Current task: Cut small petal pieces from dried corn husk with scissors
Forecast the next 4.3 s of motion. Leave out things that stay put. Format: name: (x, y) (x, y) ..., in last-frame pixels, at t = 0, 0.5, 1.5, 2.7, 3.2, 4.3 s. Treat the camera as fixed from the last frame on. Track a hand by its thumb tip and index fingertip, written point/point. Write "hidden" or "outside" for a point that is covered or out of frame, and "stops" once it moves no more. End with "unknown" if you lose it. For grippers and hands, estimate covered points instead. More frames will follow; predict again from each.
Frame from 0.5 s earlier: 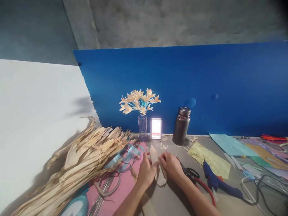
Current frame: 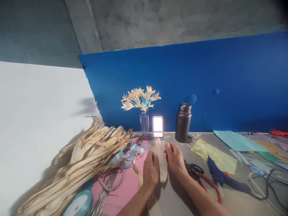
short pale corn husk piece: (161, 161) (161, 161) (162, 165) (153, 153) (159, 157) (159, 166)
left hand: (155, 154)/(155, 162) (157, 154)/(158, 161) (158, 153)/(159, 162) (147, 149)/(148, 154) (156, 152)/(154, 160) (153, 149)/(153, 156)
right hand: (165, 147)/(165, 152) (166, 146)/(165, 153) (162, 150)/(165, 153) (158, 169)/(160, 174) (161, 152)/(163, 159) (159, 152)/(166, 163)

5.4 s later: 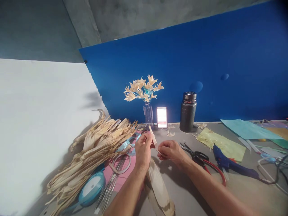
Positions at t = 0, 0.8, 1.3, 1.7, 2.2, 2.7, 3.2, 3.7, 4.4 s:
short pale corn husk piece: (153, 138) (153, 142) (162, 145) (159, 146) (162, 143) stops
left hand: (153, 135)/(154, 141) (140, 135)/(143, 135) (162, 145)/(163, 152) (158, 148)/(160, 156) (160, 142)/(163, 144) (157, 146)/(158, 147) (158, 147)/(159, 146) (160, 147)/(160, 150) (159, 150)/(163, 150)
right hand: (159, 150)/(160, 154) (168, 151)/(167, 153) (166, 143)/(166, 143) (161, 143)/(160, 150) (165, 138)/(165, 143) (162, 141)/(162, 144) (163, 141)/(162, 143) (162, 142)/(162, 148) (164, 138)/(165, 144)

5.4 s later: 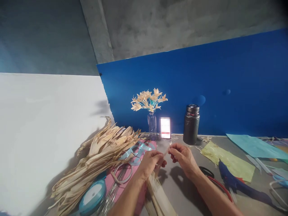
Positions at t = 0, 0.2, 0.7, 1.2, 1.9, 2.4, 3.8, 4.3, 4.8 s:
short pale corn husk piece: (165, 154) (165, 154) (165, 156) (164, 160) (168, 161) (166, 165) (174, 194) stops
narrow corn husk strip: hidden hidden hidden hidden hidden hidden (164, 154) (171, 151) (171, 155)
left hand: (163, 157)/(166, 159) (164, 158)/(166, 164) (163, 162)/(165, 168) (161, 162)/(161, 167) (162, 165)/(163, 170) (161, 164)/(161, 167) (163, 161)/(165, 165) (169, 156)/(168, 158) (173, 162)/(169, 163)
right hand: (169, 149)/(169, 153) (166, 156)/(164, 156) (174, 153)/(169, 147) (169, 160)/(167, 160) (175, 157)/(173, 159) (171, 163)/(169, 166) (164, 153)/(167, 157) (167, 147)/(169, 152) unknown

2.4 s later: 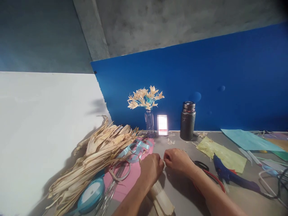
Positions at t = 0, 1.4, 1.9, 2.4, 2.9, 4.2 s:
short pale corn husk piece: (163, 161) (171, 189) stops
narrow corn husk strip: hidden (161, 151) (168, 147) (168, 151) (166, 148) (162, 158)
black-handled scissors: (201, 166) (201, 166) (201, 166) (201, 166) (192, 164) (175, 163)
left hand: (158, 160)/(159, 163) (161, 157)/(162, 161) (166, 152)/(165, 155) (170, 158)/(166, 159) (167, 154)/(164, 159) (166, 153)/(165, 159)
right hand: (168, 159)/(166, 161) (161, 150)/(164, 153) (164, 144)/(166, 148) unknown

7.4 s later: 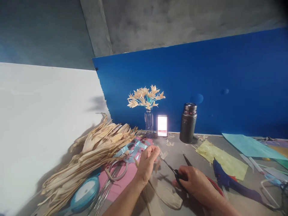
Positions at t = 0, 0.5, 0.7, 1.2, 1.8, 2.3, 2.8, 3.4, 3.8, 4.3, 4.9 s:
narrow corn husk strip: (161, 155) (157, 150) (161, 154) (159, 153) (159, 153) (159, 153) (159, 153) (159, 152) (159, 153) (173, 171) (159, 153)
black-handled scissors: (176, 172) (181, 168) (178, 166) (172, 173) (172, 174) (173, 174) (172, 174) (173, 173) (177, 168) (185, 162) (177, 177)
left hand: (159, 150)/(161, 154) (160, 150)/(160, 154) (164, 154)/(163, 156) (164, 158)/(162, 159) (164, 158)/(161, 159) (163, 160)/(161, 160) (164, 159)/(161, 161) (165, 158)/(161, 160) (165, 161)/(162, 160) (172, 172)/(172, 173) (163, 161)/(160, 161)
right hand: (176, 181)/(185, 184) (178, 174)/(186, 180) (174, 169)/(181, 183) (168, 178)/(179, 193) (167, 180)/(181, 190) (169, 181)/(183, 192) (168, 181)/(183, 193) (167, 181)/(181, 194) (171, 176)/(180, 188) (177, 170)/(178, 169) (177, 183)/(188, 198)

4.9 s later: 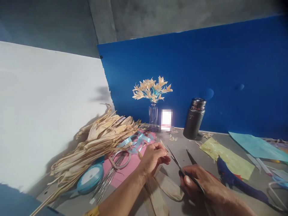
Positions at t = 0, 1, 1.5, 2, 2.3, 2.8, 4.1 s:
narrow corn husk strip: (163, 146) (163, 146) (164, 146) (163, 146) (163, 145) (175, 159) (164, 146)
black-handled scissors: (181, 171) (182, 172) (183, 172) (183, 172) (182, 172) (190, 157) (180, 170)
left hand: (168, 154)/(164, 154) (169, 154)/(165, 154) (170, 152)/(166, 153) (169, 153)/(165, 154) (170, 152)/(165, 153) (174, 158)/(173, 161) (171, 160)/(171, 161)
right hand: (182, 177)/(191, 191) (179, 180)/(193, 193) (180, 181)/(191, 191) (182, 183)/(192, 192) (182, 182)/(191, 192) (181, 167)/(181, 164) (176, 176)/(191, 190)

